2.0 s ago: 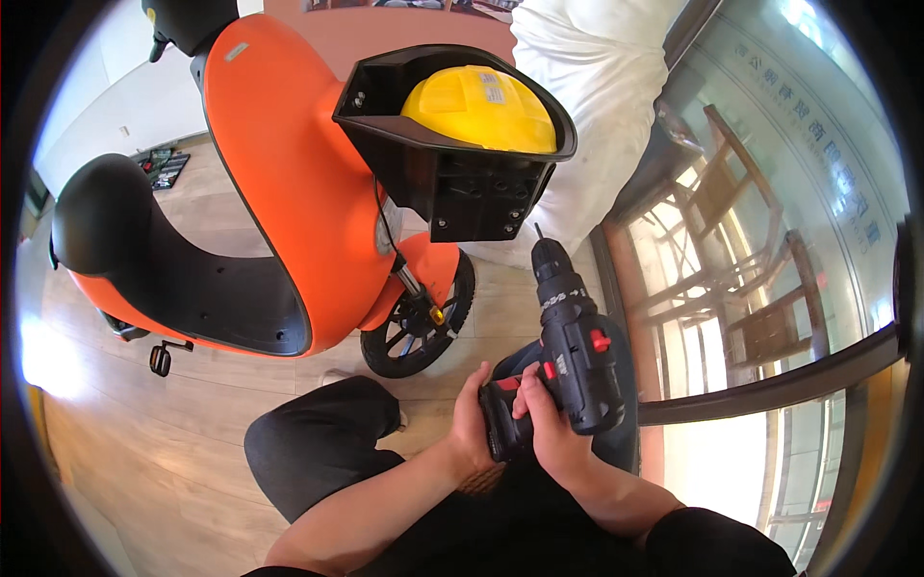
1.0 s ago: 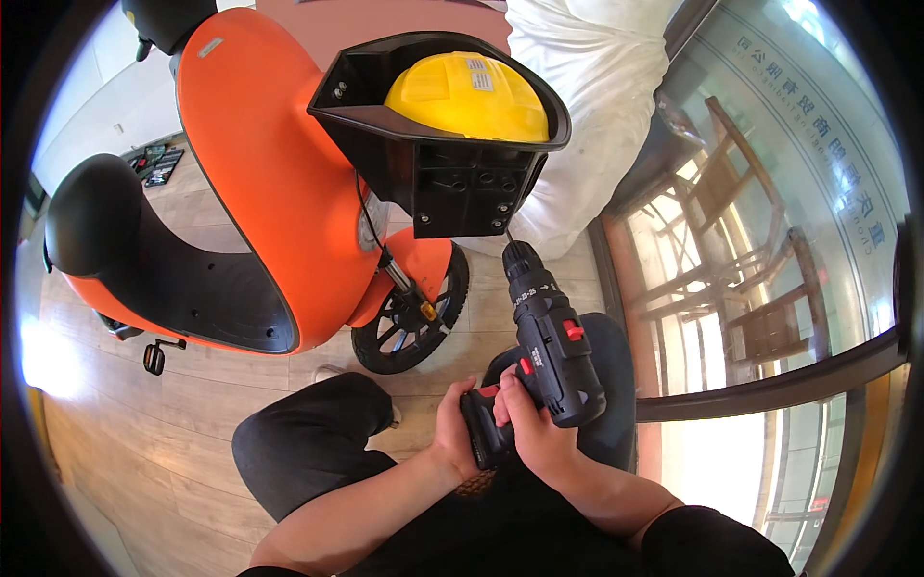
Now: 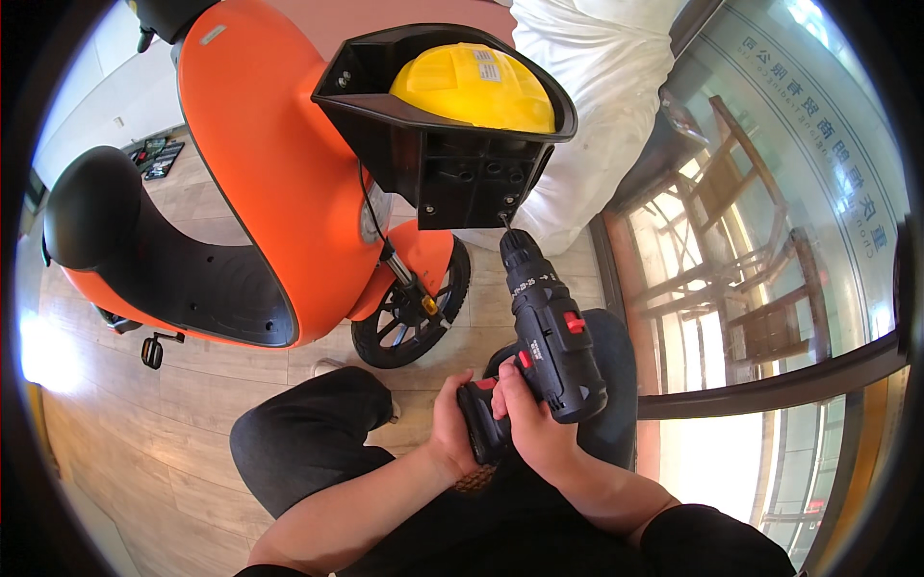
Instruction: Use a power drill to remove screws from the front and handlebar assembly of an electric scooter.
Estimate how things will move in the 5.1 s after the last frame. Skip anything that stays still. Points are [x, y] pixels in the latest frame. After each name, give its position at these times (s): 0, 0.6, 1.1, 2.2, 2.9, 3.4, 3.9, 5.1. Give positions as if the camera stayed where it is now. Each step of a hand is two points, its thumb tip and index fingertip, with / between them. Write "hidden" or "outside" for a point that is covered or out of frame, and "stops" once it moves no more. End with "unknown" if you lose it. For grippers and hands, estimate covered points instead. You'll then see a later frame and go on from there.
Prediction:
black cordless power drill: [546, 343] [523, 348] [506, 339] [467, 330] [460, 348] [468, 390] [452, 382] [504, 378]
left hand: [466, 371]/[496, 387] [413, 366]/[443, 383] [367, 351]/[409, 373] [490, 435]/[476, 338] [509, 372]/[494, 346] [492, 400]/[480, 380] [477, 392]/[459, 377] [377, 471]/[317, 430]
right hand: [501, 373]/[503, 371] [476, 366]/[480, 350] [450, 358]/[464, 327] [474, 409]/[493, 328] [574, 343]/[605, 307] [577, 389]/[599, 338] [546, 497]/[545, 457] [505, 402]/[485, 396]

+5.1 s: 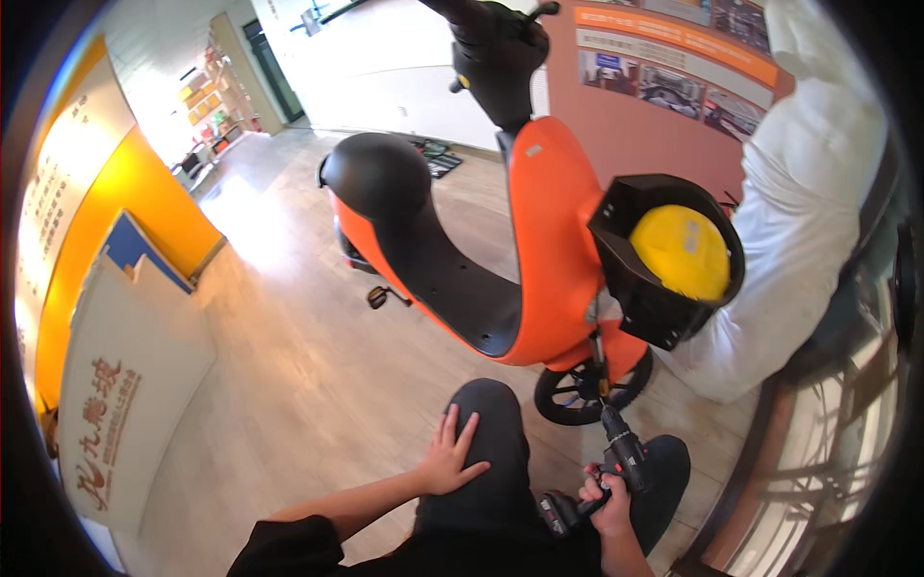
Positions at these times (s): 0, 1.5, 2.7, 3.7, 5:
black cordless power drill: [618, 462] [573, 365] [349, 322] [247, 297] hidden
wicker chair with wooden backrest: hidden outside [209, 379] [287, 127] [473, 66]
left hand: [488, 466]/[474, 415] outside [151, 366]/[149, 371] [260, 113]/[262, 114] [475, 56]/[474, 55]
right hand: [606, 478]/[597, 466] [561, 367]/[568, 373] [334, 335]/[340, 338] [237, 298]/[237, 301] [315, 164]/[313, 166]

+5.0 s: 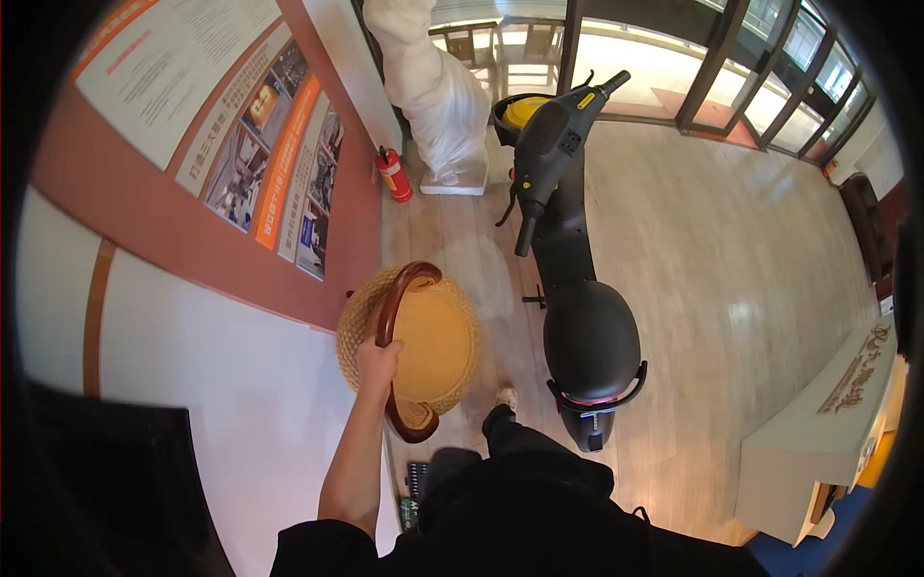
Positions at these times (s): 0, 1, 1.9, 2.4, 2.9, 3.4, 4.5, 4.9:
black cordless power drill: hidden hidden hidden [433, 405] [353, 420] [387, 464] [410, 427] [421, 409]
wicker chair with wooden backrest: [410, 346] [448, 218] [413, 226] [421, 229] [438, 226] [432, 229] [416, 232] [406, 238]
left hand: [399, 342]/[395, 348] [434, 197]/[426, 198] [370, 214]/[367, 216] [375, 209]/[372, 208] [412, 191]/[406, 194] [396, 196]/[390, 198] [372, 210]/[369, 210] [358, 217]/[358, 223]
right hand: [602, 506]/[603, 511] [492, 477]/[495, 486] [471, 396]/[468, 411] [415, 393]/[415, 405] [348, 402]/[337, 416] [377, 457]/[373, 459] [362, 438]/[359, 446] [397, 411]/[392, 415]

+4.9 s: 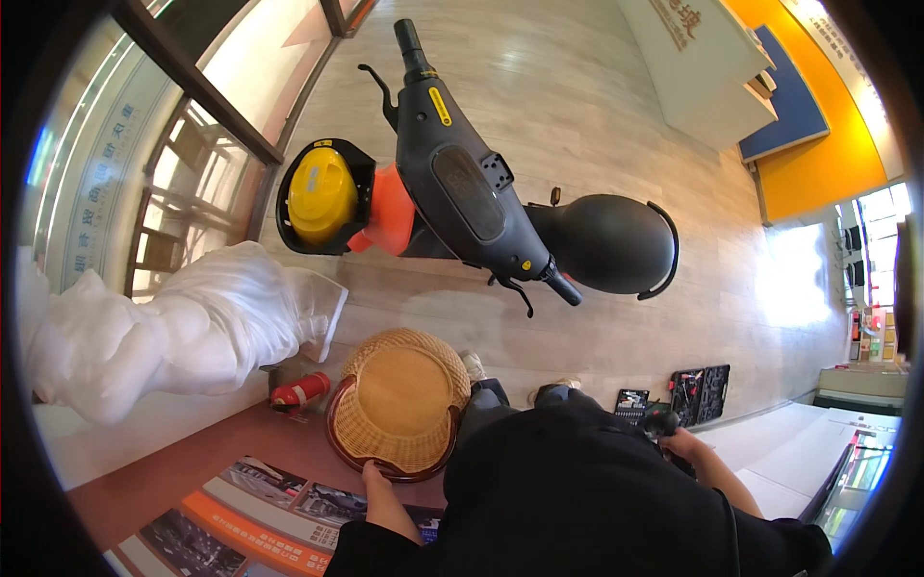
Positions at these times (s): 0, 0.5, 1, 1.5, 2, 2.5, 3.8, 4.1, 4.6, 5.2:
black cordless power drill: [657, 423] [654, 418] [628, 354] [567, 338] [558, 331] [558, 317] [553, 308] [548, 303] [548, 304] [546, 319]
wicker chair with wooden backrest: [400, 400] [398, 404] [365, 371] stops
left hand: [373, 456]/[378, 456] [360, 452]/[364, 454] [480, 373]/[486, 368] [537, 296]/[535, 312] [536, 282]/[539, 306] [530, 270]/[536, 295] [495, 291]/[503, 299] [487, 296]/[497, 298] [500, 303]/[509, 303] [491, 298]/[502, 301]
right hand: [657, 443]/[659, 447] [654, 433]/[655, 425] [643, 383]/[644, 355] [593, 370]/[598, 339] [573, 364]/[576, 328] [569, 346]/[569, 318] [561, 335]/[567, 314] [557, 332]/[567, 316] [556, 334]/[569, 319] [578, 342]/[576, 316]

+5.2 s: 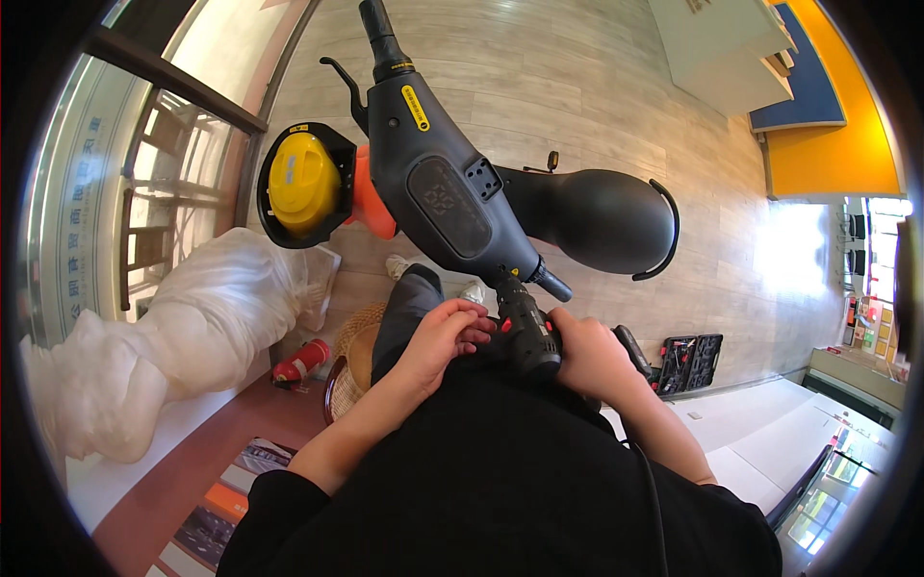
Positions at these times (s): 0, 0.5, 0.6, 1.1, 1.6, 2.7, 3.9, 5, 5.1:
black cordless power drill: [528, 332] [540, 346] [537, 343] [533, 342] [541, 331] [554, 306] stops
left hand: [473, 313]/[484, 313] [526, 346]/[556, 326] [530, 341]/[556, 321] [529, 345]/[551, 318] [521, 331]/[546, 292] [437, 258]/[415, 243] [432, 232]/[394, 217] [435, 244]/[398, 222] [434, 243]/[397, 222]
right hand: [559, 357]/[559, 329] [556, 346]/[558, 323] [555, 346]/[560, 325] [548, 351]/[554, 325] [559, 343]/[562, 320] [567, 334]/[567, 315] [559, 345]/[556, 315] stops

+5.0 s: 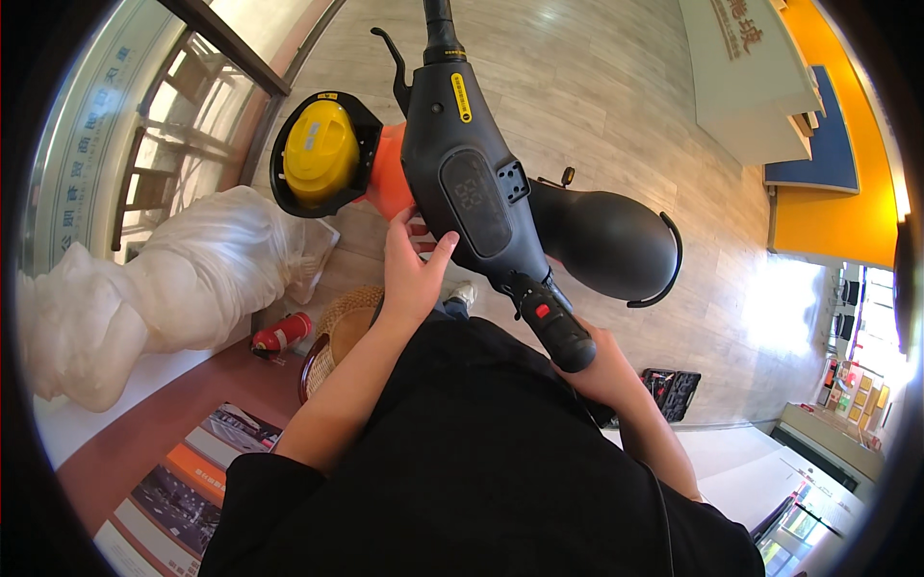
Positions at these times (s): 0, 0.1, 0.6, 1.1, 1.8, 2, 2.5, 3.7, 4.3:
left hand: [453, 236]/[417, 208] [453, 236]/[417, 207] [453, 237]/[416, 208] [457, 251]/[424, 222] [482, 280]/[486, 282] [482, 280]/[486, 281] [488, 278]/[490, 282] stops
right hand: [557, 363]/[559, 332] [556, 362]/[560, 331] [556, 361]/[560, 334] [556, 363]/[560, 333] [556, 364]/[558, 335] [556, 362]/[558, 333] [552, 366]/[558, 339] [559, 357]/[560, 342] [548, 358]/[561, 351]

